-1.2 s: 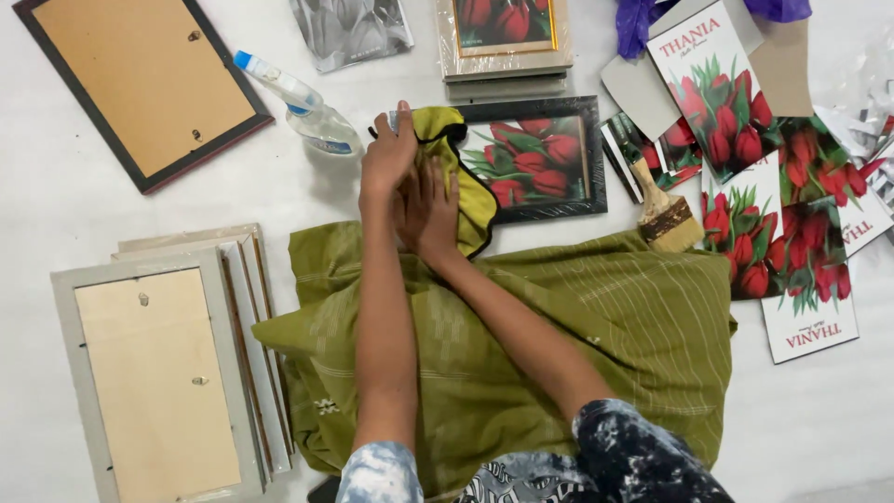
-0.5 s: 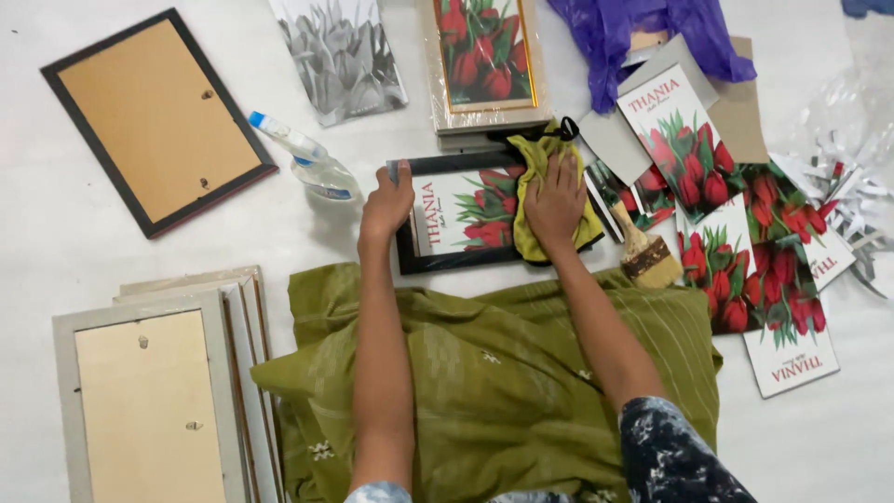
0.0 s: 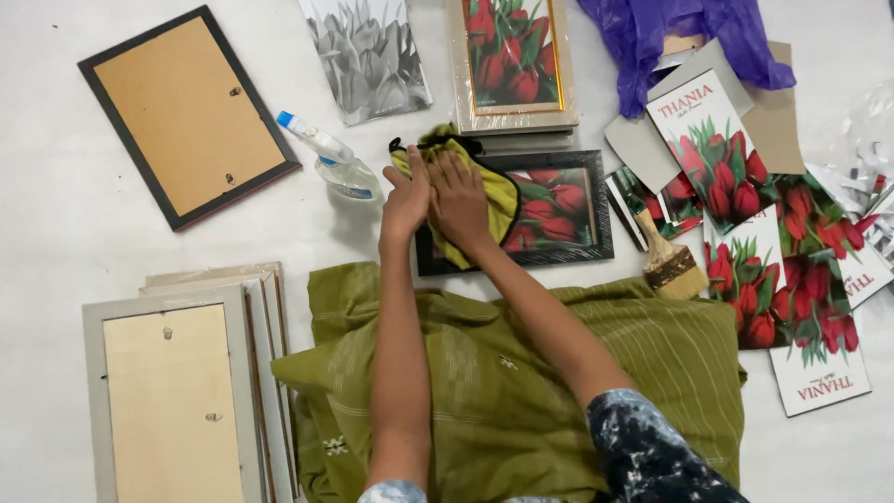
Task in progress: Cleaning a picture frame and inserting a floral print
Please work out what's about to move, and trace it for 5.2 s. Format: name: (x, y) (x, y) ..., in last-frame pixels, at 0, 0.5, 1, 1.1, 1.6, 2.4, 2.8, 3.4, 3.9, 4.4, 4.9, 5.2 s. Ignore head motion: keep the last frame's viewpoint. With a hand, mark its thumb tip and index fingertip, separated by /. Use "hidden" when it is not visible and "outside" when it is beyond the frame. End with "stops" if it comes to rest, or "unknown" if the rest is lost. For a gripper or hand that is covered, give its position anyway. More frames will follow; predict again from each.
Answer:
yellow-green cleaning cloth with black trim: (464, 200) (492, 211) (584, 215) (554, 219) (459, 186) (575, 208) (475, 242) (574, 201) (577, 191) (535, 221) (534, 214) (547, 206)
left hand: (411, 146)/(392, 169) (408, 149)/(377, 169) (411, 148)/(382, 167) (410, 150)/(387, 170) (406, 151)/(380, 169) (429, 151)/(409, 173) (438, 157)/(413, 175) (412, 189)/(392, 200) (404, 198)/(387, 207) (409, 201)/(391, 205) stops
right hand: (429, 190)/(429, 165) (471, 204)/(476, 180) (561, 214)/(572, 192) (522, 232)/(530, 210) (434, 188)/(427, 160) (554, 205)/(571, 185) (441, 263)/(451, 228) (576, 204)/(575, 181) (572, 193)/(571, 168) (520, 241)/(508, 216) (516, 245)/(508, 219) (535, 207)/(525, 183)

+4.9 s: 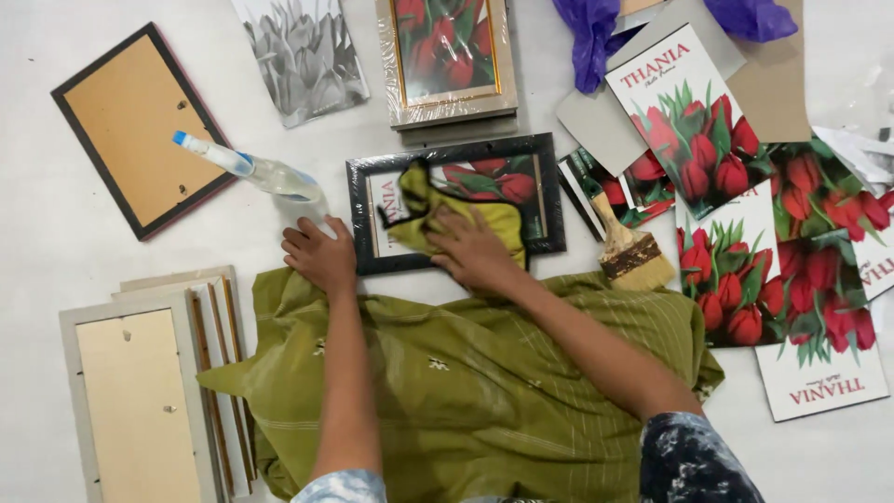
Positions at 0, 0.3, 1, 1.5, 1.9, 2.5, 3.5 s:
yellow-green cleaning cloth with black trim: (455, 224) (470, 215) (473, 199) (650, 126) (653, 138) stops
right hand: (435, 257)/(428, 230) (458, 216)/(444, 192) (477, 203)/(477, 186) (668, 122)/(714, 115) (445, 231)/(443, 210) (435, 262)/(431, 251) (522, 185)/(552, 173)

